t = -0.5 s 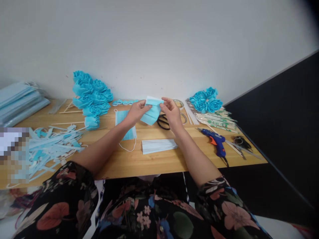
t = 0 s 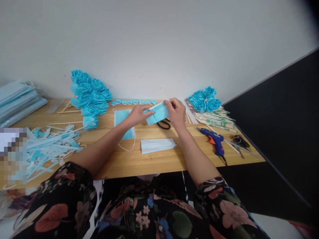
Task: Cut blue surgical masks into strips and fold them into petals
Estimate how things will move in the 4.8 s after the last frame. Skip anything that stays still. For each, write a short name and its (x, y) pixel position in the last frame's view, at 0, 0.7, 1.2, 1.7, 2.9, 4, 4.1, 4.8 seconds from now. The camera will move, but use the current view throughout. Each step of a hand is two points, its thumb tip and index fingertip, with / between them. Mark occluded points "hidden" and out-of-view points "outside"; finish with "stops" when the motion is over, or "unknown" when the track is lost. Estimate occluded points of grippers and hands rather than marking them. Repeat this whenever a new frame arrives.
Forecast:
blue mask piece: (158, 114) (160, 113) (152, 111) (148, 106) (153, 120) (152, 122) (153, 122) (147, 111)
left hand: (155, 112)/(154, 114) (154, 116)/(151, 116) (155, 103)/(150, 109) (145, 94)/(138, 104) (158, 108)/(155, 113) (158, 112)/(155, 116) (160, 116)/(154, 119) (147, 100)/(146, 107)
right hand: (165, 100)/(166, 107) (170, 98)/(169, 104) (159, 102)/(157, 101) (146, 117)/(151, 121) (160, 103)/(160, 111) (157, 105)/(158, 111) (157, 106)/(158, 112) (147, 112)/(153, 119)

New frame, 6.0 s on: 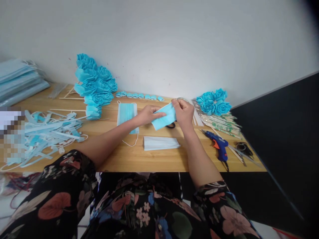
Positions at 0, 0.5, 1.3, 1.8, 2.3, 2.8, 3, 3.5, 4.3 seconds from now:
blue mask piece: (164, 116) (164, 107) (158, 118) (156, 101) (149, 103) (153, 109) (153, 111) (151, 117) (151, 119)
blue mask piece with white back: (161, 143) (161, 143) (161, 143) (161, 143) (161, 143) (161, 143) (161, 143) (158, 143) (158, 105)
black-handled scissors: (171, 125) (171, 125) (171, 125) (171, 125) (171, 125) (168, 122) (176, 126) stops
left hand: (166, 114)/(162, 118) (157, 101)/(152, 105) (163, 111)/(160, 111) (154, 90)/(151, 96) (147, 90)/(145, 96) (152, 97)/(149, 102) (152, 103)/(152, 104) (148, 113)/(150, 109) (163, 105)/(161, 105)
right hand: (173, 98)/(177, 110) (178, 97)/(178, 108) (164, 103)/(167, 111) (152, 115)/(157, 119) (166, 108)/(163, 112) (171, 122)/(171, 113) (179, 127)/(179, 116) (166, 141)/(164, 137) (162, 105)/(162, 99)

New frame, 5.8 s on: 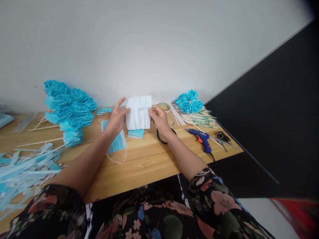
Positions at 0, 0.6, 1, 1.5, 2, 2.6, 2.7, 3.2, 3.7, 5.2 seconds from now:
blue mask piece with white back: (139, 112) (140, 115) (139, 115) (139, 114) (140, 115) (140, 117) (140, 115) (142, 117) (142, 120) (144, 113)
left hand: (131, 108)/(126, 99) (130, 110)/(125, 96) (128, 107)/(130, 101) (133, 111)/(126, 96) (131, 112)/(129, 99) (142, 114)/(140, 115) (140, 109)/(138, 112) (141, 111)/(137, 114) (143, 114)/(144, 112) (134, 107)/(133, 111)
right hand: (149, 110)/(148, 110) (153, 110)/(149, 111) (150, 110)/(147, 108) (148, 112)/(150, 101) (149, 113)/(150, 102) (143, 113)/(146, 98) (145, 111)/(148, 97) (145, 112)/(146, 115) (144, 115)/(146, 119) (157, 105)/(157, 112)

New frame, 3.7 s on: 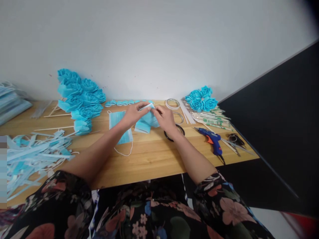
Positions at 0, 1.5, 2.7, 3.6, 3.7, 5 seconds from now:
blue mask piece with white back: (149, 115) (151, 108) (154, 108) (153, 109) (152, 111) (151, 117)
left hand: (151, 108)/(151, 107) (142, 101)/(140, 105) (146, 100)/(142, 108) (147, 103)/(141, 108) (148, 104)/(142, 108) (154, 109)/(156, 105)
right hand: (152, 109)/(153, 114) (166, 100)/(166, 108) (169, 99)/(167, 105) (166, 100)/(164, 107) (165, 100)/(163, 107) (156, 105)/(157, 108)

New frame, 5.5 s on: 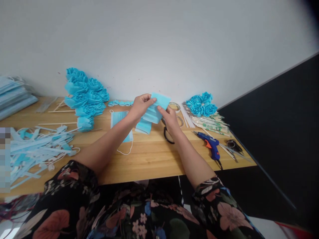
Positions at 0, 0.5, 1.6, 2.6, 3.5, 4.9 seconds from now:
blue mask piece with white back: (156, 108) (153, 105) (154, 112) (152, 113) (158, 115) (155, 107)
left hand: (157, 99)/(154, 102) (151, 93)/(148, 99) (161, 105)/(158, 104) (157, 104)/(155, 105) (159, 112)/(156, 115) (154, 97)/(149, 102)
right hand: (158, 105)/(156, 108) (144, 117)/(148, 123) (166, 102)/(164, 110) (159, 104)/(157, 103) (167, 102)/(167, 107) (150, 114)/(152, 116)

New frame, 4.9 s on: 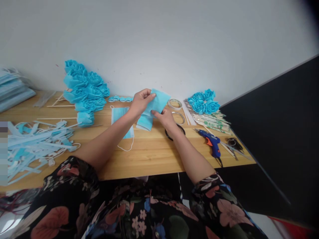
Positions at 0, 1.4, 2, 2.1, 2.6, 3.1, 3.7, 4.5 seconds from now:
blue mask piece with white back: (157, 103) (156, 109) (157, 110) (157, 111) (150, 112) (144, 118) (145, 119) (147, 120)
left hand: (157, 93)/(151, 98) (151, 93)/(149, 103) (153, 96)/(152, 102) (153, 97)/(152, 102) (155, 103)/(154, 102) (144, 113)/(147, 103) (147, 109)/(147, 103) (143, 127)/(147, 127)
right hand: (151, 111)/(153, 113) (165, 100)/(162, 111) (167, 100)/(166, 112) (166, 99)/(166, 112) (161, 102)/(161, 102) (154, 111)/(153, 106) (154, 113)/(150, 106) (153, 113)/(149, 108)

